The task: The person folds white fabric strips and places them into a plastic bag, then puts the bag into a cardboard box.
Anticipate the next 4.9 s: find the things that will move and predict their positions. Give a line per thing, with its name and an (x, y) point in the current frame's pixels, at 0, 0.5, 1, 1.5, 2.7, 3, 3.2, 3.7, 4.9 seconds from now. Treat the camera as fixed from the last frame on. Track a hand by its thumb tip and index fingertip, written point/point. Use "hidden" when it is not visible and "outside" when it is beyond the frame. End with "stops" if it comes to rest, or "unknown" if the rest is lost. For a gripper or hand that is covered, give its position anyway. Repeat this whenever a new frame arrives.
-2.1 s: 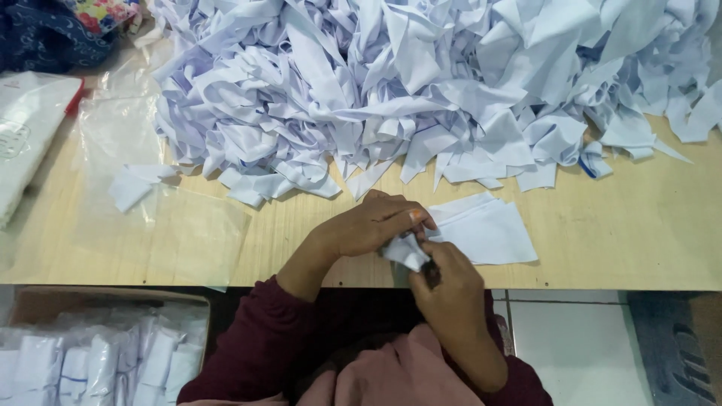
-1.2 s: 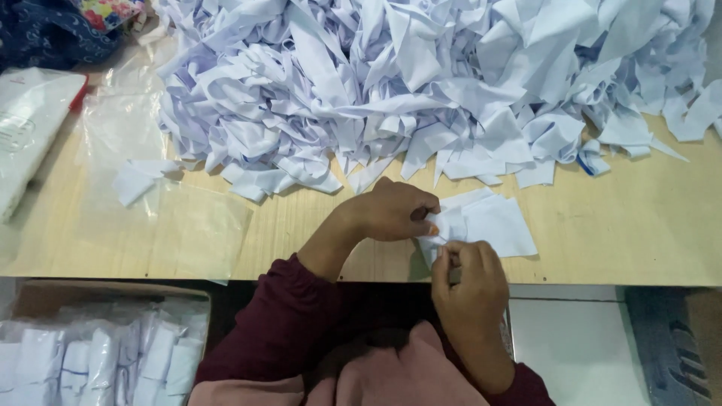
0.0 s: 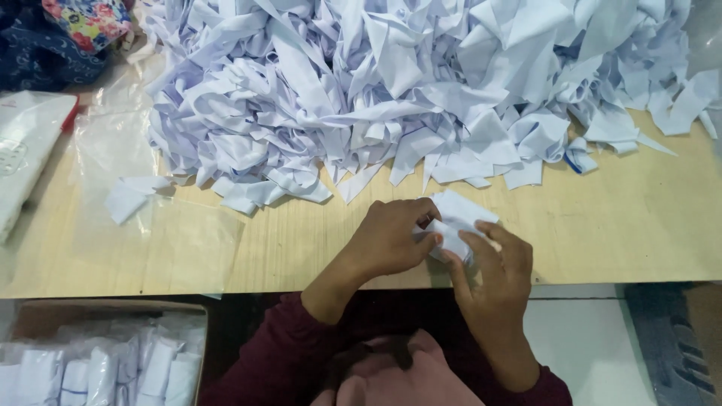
bundle of white fabric strips: (457, 227) (447, 214) (422, 237) (382, 259) (378, 239) (380, 234) (390, 222) (402, 213) (395, 219)
clear plastic bag: (184, 246) (184, 246) (184, 246) (184, 246) (184, 246) (184, 246) (184, 246) (170, 239) (249, 240)
left hand: (438, 238)/(433, 227) (410, 234)/(408, 222) (430, 254)/(419, 218) (384, 283)/(373, 223) (369, 257)/(359, 224) (371, 253)/(360, 216) (334, 229)/(329, 202) (234, 252)/(225, 254) (325, 237)/(325, 237)
right hand: (448, 252)/(462, 233) (445, 223)/(461, 206) (438, 248)/(434, 237) (393, 274)/(404, 219) (380, 257)/(379, 218) (382, 250)/(382, 215) (391, 236)/(393, 205) (405, 217)/(407, 196) (397, 229)/(404, 198)

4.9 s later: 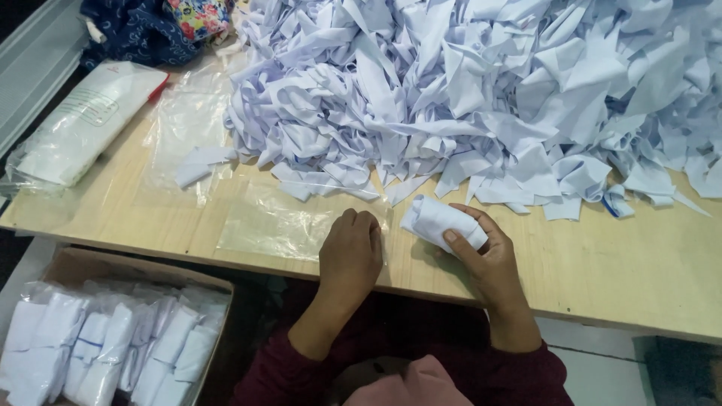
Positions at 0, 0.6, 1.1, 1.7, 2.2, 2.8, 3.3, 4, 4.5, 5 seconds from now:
bundle of white fabric strips: (443, 224) (423, 234) (455, 237) (482, 230) (495, 243) (441, 228) (415, 229) (430, 234) (428, 236) (445, 257)
clear plastic bag: (302, 222) (297, 223) (291, 213) stops
white fabric strip: hidden hidden hidden hidden hidden (508, 253) (524, 252) (674, 82) (535, 147) (535, 147)
left hand: (373, 232)/(373, 232) (360, 218)/(362, 218) (386, 236)/(382, 221) (462, 264)/(464, 249) (487, 257)/(476, 243) (350, 207)/(348, 195) (346, 216)/(328, 195) (333, 215)/(330, 197) (343, 217)/(327, 195) (356, 243)/(343, 211)
right hand: (446, 233)/(454, 208) (423, 244)/(434, 221) (467, 246)/(474, 219) (503, 229)/(521, 210) (565, 255)/(571, 244) (591, 257)/(596, 257) (428, 253)/(451, 241) (695, 80)/(694, 80) (515, 257)/(543, 258) (540, 278)/(560, 257)

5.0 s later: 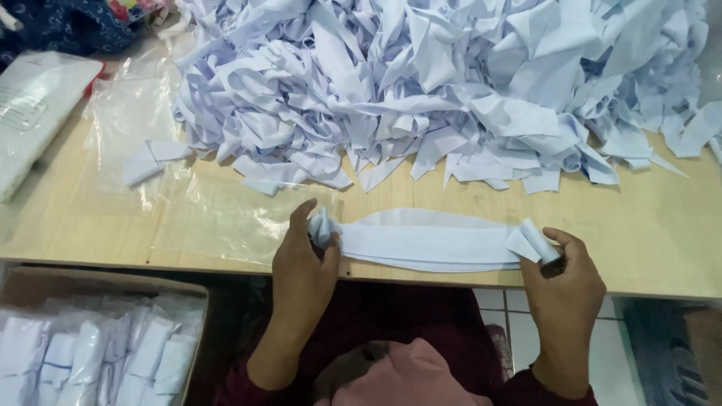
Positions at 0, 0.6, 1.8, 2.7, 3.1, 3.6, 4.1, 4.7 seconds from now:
bundle of white fabric strips: (429, 241) (457, 240) (422, 236) (431, 240) (433, 234) (429, 228) (432, 238) (427, 244)
left hand: (334, 235)/(316, 202) (412, 240)/(406, 213) (381, 240)/(374, 232) (415, 250)/(412, 246) (422, 220)/(413, 222) (422, 191)/(405, 192) (430, 239)/(427, 223) (330, 231)/(310, 229)
right hand: (527, 254)/(546, 231) (522, 255)/(538, 225) (439, 268)/(434, 253) (436, 269)/(440, 257) (431, 257)/(435, 243) (448, 218)/(448, 221) (451, 225)/(442, 227) (434, 252)/(441, 234)

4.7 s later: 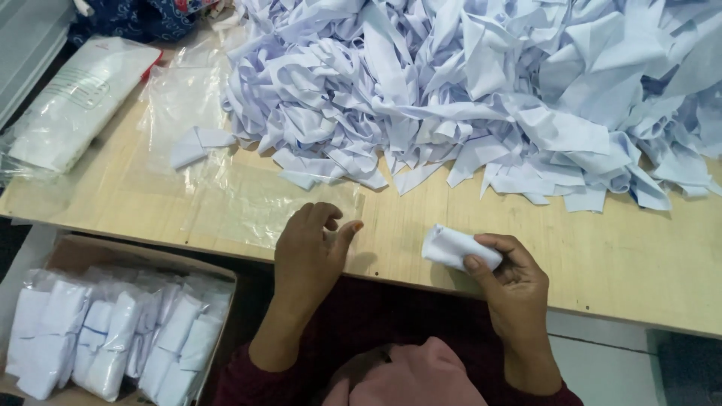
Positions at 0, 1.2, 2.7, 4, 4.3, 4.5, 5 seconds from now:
bundle of white fabric strips: (460, 249) (450, 258) (469, 258) (469, 261) (454, 269) (446, 271) (438, 276)
clear plastic bag: (276, 208) (381, 205) (443, 242) (462, 254) stops
left hand: (365, 226)/(345, 222) (450, 272)/(452, 266) (506, 310)/(494, 289) (476, 224)/(469, 228) (473, 223)/(463, 228) (472, 218)/(468, 222) (426, 242)/(421, 239)
right hand: (467, 258)/(476, 241) (443, 267)/(446, 247) (488, 294)/(488, 255) (478, 260)/(482, 248) (477, 254)/(476, 254) (458, 267)/(466, 251) (467, 263)/(470, 253)

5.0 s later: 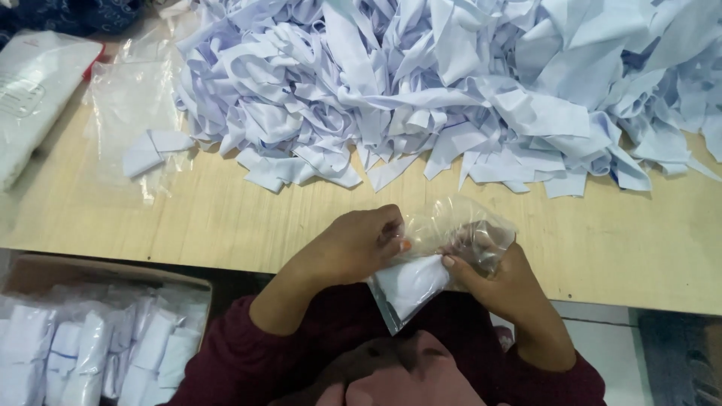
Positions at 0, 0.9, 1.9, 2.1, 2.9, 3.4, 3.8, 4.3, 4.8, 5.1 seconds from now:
bundle of white fabric strips: (410, 285) (281, 243) (173, 199) (179, 203) stops
clear plastic bag: (435, 257) (329, 227) (251, 215) (226, 220) stops
white fabric strip: (544, 115) (544, 115) (561, 136) (577, 141) stops
white fabric strip: hidden hidden hidden hidden (452, 197) (380, 210) (379, 262) (465, 268) (458, 234) (461, 236)
left hand: (398, 246)/(394, 242) (267, 214)/(283, 199) (250, 201)/(250, 195) (276, 216)/(275, 204) (402, 263)/(409, 238) (367, 239)/(382, 213) (367, 238)/(373, 222) (243, 210)/(250, 205) (246, 231)/(243, 228) (262, 220)/(257, 221)
right hand: (443, 263)/(446, 252) (398, 241)/(407, 196) (476, 197)/(481, 170) (438, 229)/(438, 210) (468, 211)/(461, 201) (415, 292)/(397, 293) outside (698, 307)/(716, 286) (669, 221)/(680, 212) (668, 251)/(675, 258)

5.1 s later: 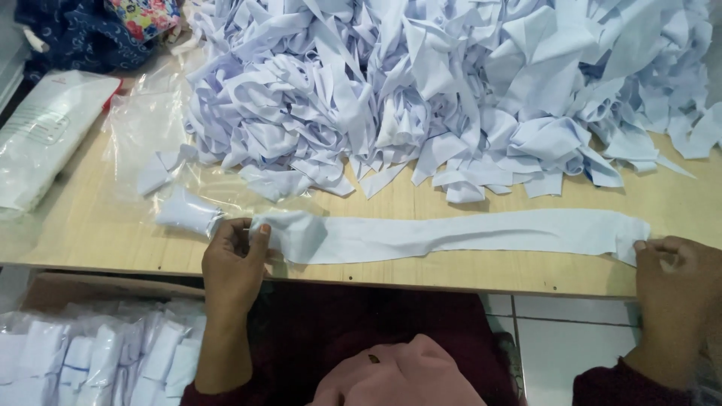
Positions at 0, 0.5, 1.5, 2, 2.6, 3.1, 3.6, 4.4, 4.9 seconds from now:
white fabric strip: (451, 235) (551, 251) (478, 250) (476, 249) (461, 249) (459, 252) (467, 251) stops
white fabric strip: hidden hidden hidden hidden hidden hidden (353, 137) (346, 148) (359, 193)
left hand: (263, 224)/(259, 226) (364, 235)/(357, 222) (381, 243)/(373, 248) (379, 225)/(371, 226) (359, 225)/(355, 230) (366, 229)/(356, 213) (386, 190)/(388, 187) (360, 225)/(374, 220) (356, 248)/(397, 241)

